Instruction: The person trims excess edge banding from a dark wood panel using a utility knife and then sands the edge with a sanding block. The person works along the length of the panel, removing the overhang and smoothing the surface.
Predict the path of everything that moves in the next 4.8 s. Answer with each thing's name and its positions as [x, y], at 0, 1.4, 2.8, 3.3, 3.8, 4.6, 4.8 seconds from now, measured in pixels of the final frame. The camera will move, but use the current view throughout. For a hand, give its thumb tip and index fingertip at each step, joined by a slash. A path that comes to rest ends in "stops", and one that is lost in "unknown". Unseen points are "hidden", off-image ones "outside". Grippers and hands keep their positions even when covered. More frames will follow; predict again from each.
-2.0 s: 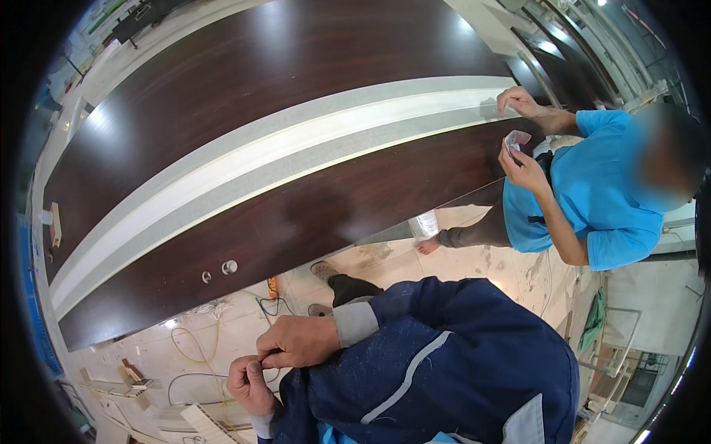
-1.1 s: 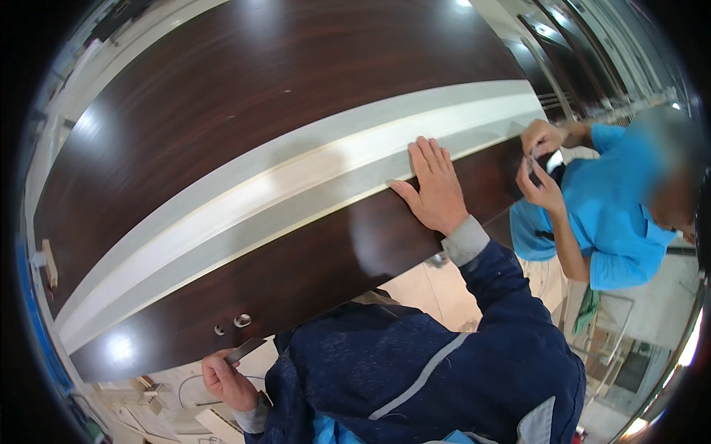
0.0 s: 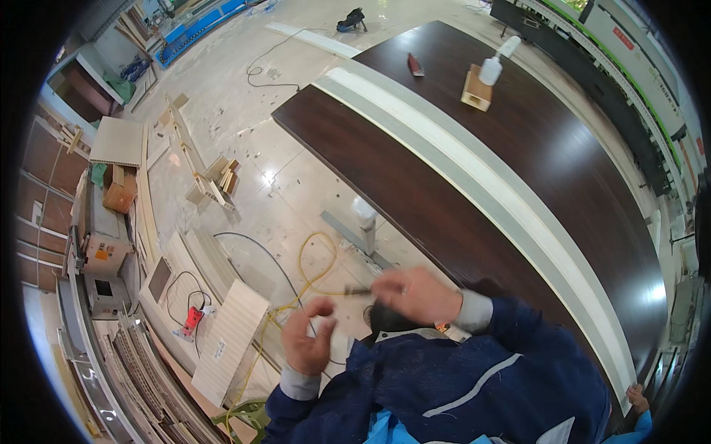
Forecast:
thin metal utility knife blade: [362, 291] [355, 76] [340, 79] stops
left hand: [329, 313]/[329, 313] [342, 84]/[349, 95] [332, 75]/[336, 84] [332, 78]/[332, 73] stops
right hand: [377, 292]/[371, 286] [353, 78]/[357, 76] [347, 81]/[348, 72] stops

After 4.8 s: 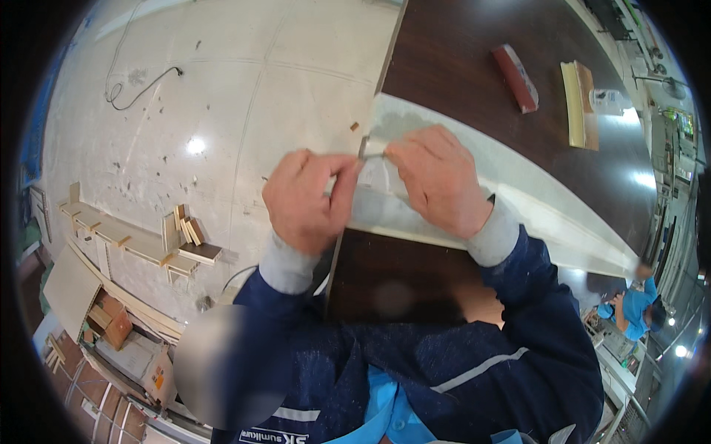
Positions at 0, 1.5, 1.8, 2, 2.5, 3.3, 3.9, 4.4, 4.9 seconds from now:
thin metal utility knife blade: [373, 155] [378, 174] [377, 152] [379, 165] [380, 161] [368, 157] [370, 167] [378, 167] [381, 161]
left hand: [349, 167]/[347, 165] [351, 181]/[350, 178] [353, 169]/[351, 166] [363, 168]/[359, 165] [359, 164]/[357, 160] [344, 174]/[342, 170] [345, 174]/[343, 172] [352, 178]/[353, 173] [354, 172]/[355, 167]

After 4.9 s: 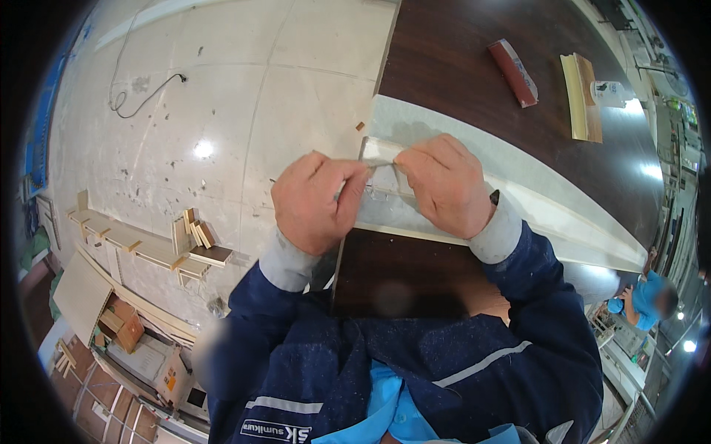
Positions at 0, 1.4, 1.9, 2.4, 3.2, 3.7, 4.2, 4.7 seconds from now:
thin metal utility knife blade: [382, 163] [377, 168] [376, 161] [377, 174] [380, 182] [400, 138] [394, 137] [386, 141]
left hand: [356, 175]/[357, 170] [354, 173]/[351, 169] [354, 177]/[353, 172] [355, 177]/[353, 173] [353, 188]/[349, 176] [304, 128]/[304, 120] [373, 169]/[374, 148] [372, 180]/[370, 147]
right hand: [412, 177]/[405, 165] [406, 177]/[395, 164] [403, 181]/[399, 170] [404, 178]/[401, 170] [411, 185]/[403, 175] [428, 159]/[428, 149] [424, 158]/[422, 147] [419, 159]/[417, 149]

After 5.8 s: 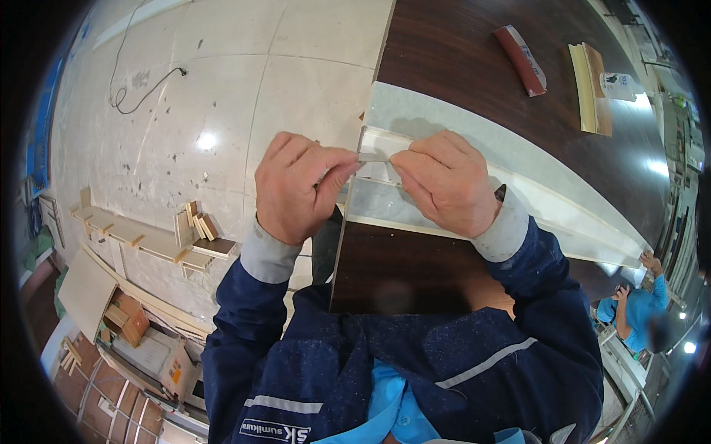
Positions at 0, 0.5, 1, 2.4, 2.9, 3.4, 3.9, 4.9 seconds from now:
thin metal utility knife blade: [374, 159] [374, 157] [379, 152] [383, 161] [439, 112] [412, 145] [391, 138] [379, 149]
left hand: [347, 168]/[343, 160] [350, 172]/[348, 169] [353, 166]/[352, 161] [363, 166]/[361, 163] [362, 142]/[363, 120] [337, 128]/[344, 129] [363, 148]/[362, 141] [342, 154]/[344, 152]
right hand: [404, 174]/[400, 165] [407, 175]/[400, 163] [409, 172]/[406, 161] [413, 166]/[404, 156] [453, 137]/[455, 125] [439, 162]/[428, 147] [423, 161]/[414, 146] [412, 170]/[408, 159]

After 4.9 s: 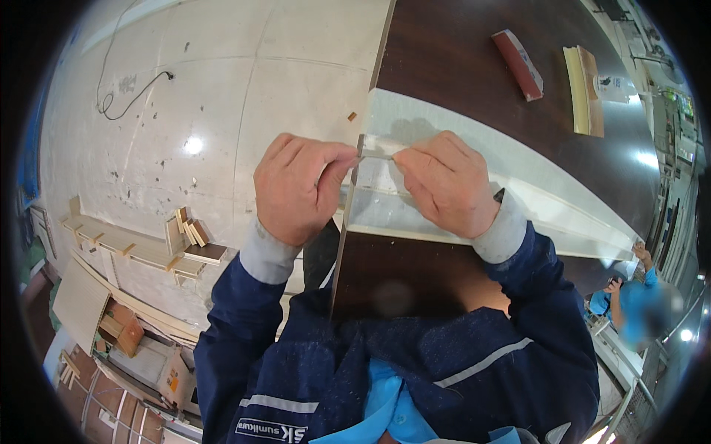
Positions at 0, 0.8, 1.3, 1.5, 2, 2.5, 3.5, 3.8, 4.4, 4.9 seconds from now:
thin metal utility knife blade: [377, 157] [380, 179] [380, 175] [376, 159] [378, 175] [395, 127] [388, 125] [412, 104] [511, 213] [491, 135]
left hand: [339, 162]/[340, 160] [349, 177]/[350, 173] [346, 181]/[348, 179] [342, 170]/[347, 169] [339, 175]/[344, 174] [379, 178]/[370, 149] [348, 139]/[345, 120] [277, 158]/[272, 119] [188, 108]/[186, 126] [328, 238]/[390, 203]
right hand: [409, 177]/[406, 166] [407, 185]/[405, 177] [408, 185]/[404, 176] [411, 177]/[408, 168] [406, 180]/[400, 171] [421, 153]/[422, 141] [417, 144]/[417, 136] [428, 124]/[429, 114] [506, 222]/[503, 217] [495, 160]/[488, 158]

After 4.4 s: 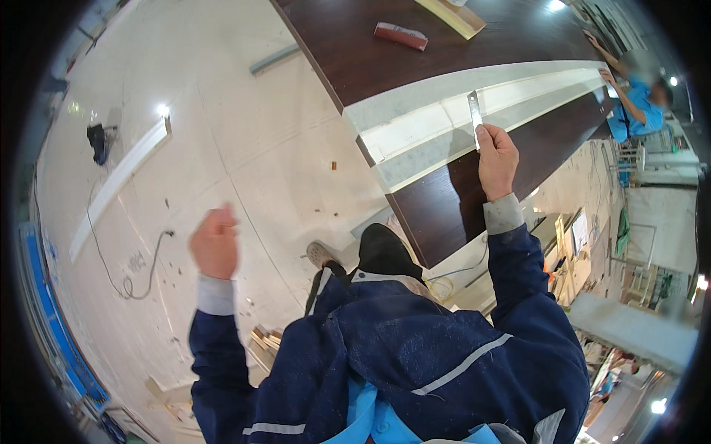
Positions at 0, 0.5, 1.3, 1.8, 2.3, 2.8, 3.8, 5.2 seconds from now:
thin metal utility knife blade: [475, 118] [421, 85] [328, 12] outside outside outside outside hidden
folded red sandpaper: [401, 37] [401, 37] [386, 38] [310, 134] [322, 154] [323, 140] [328, 124] [361, 164]
left hand: [228, 208]/[232, 224] [384, 221]/[403, 170] [341, 3]/[345, 11] [306, 112]/[320, 123] [318, 154]/[322, 164] [331, 145]/[338, 166] [330, 127]/[327, 140] [394, 153]/[457, 156]
right hand: [479, 127]/[476, 127] [437, 97]/[434, 101] [385, 42]/[402, 35] [294, 138]/[317, 141] [311, 157]/[331, 160] [303, 137]/[327, 137] [306, 131]/[326, 137] [338, 160]/[369, 159]

